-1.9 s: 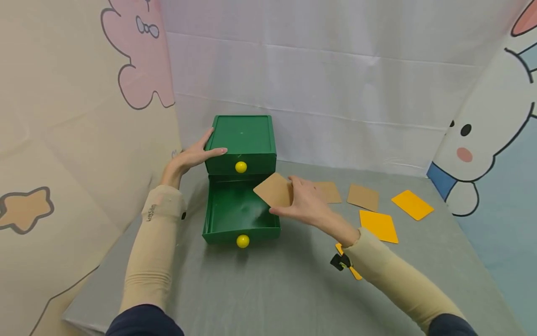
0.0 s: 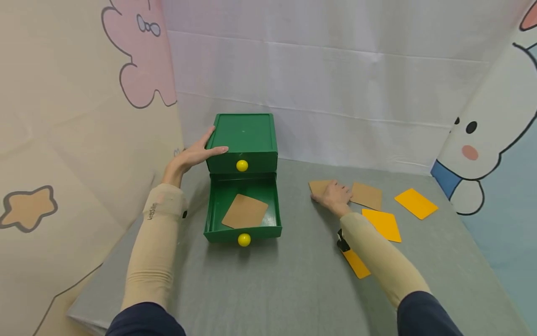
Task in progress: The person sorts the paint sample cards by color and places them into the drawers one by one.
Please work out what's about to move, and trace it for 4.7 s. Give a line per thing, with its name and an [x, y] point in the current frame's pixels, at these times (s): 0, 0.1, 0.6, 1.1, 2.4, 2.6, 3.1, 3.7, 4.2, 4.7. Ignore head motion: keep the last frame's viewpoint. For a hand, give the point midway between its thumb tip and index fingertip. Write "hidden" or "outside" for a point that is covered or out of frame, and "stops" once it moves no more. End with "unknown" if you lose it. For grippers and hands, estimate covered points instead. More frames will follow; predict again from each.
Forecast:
brown paint sample card: [322, 189] [320, 188] [317, 185] [308, 186] [272, 194] [263, 195] [248, 200] [245, 202] [251, 210] [251, 210]
right hand: [322, 191] [321, 192] [317, 191] [310, 190] [276, 200] [267, 200] [252, 205] [248, 204] [300, 182] [355, 188]

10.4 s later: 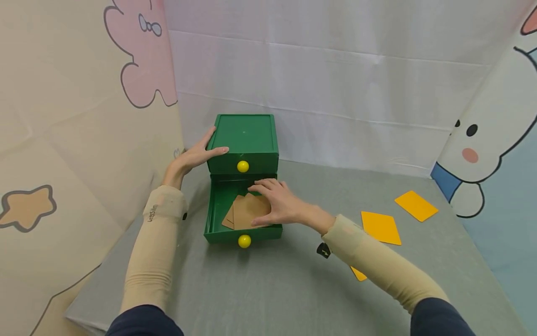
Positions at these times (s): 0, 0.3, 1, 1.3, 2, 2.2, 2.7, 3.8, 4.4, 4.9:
green drawer with yellow knob: [243, 212] [243, 212] [243, 212] [243, 212] [244, 211] [244, 211] [243, 209] [242, 201] [243, 193] [243, 188]
right hand: [249, 206] [249, 217] [240, 259] [236, 249] [238, 245] [237, 244] [237, 242] [235, 225] [234, 209] [236, 199]

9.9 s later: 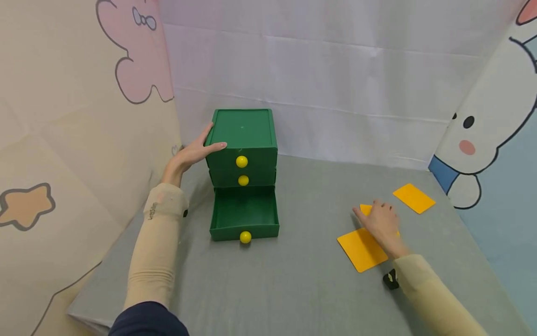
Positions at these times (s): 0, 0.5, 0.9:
right hand: [362, 208] [372, 215] [369, 210]

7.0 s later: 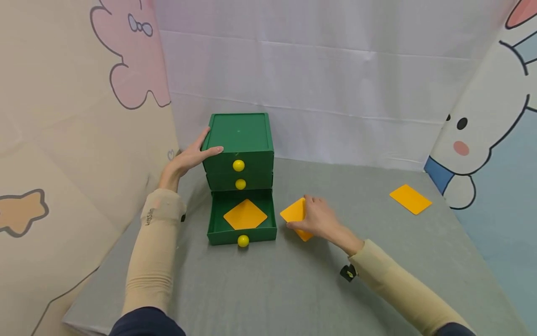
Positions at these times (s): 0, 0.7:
yellow paint sample card: [298, 217] [267, 206]
right hand: [295, 212] [266, 202]

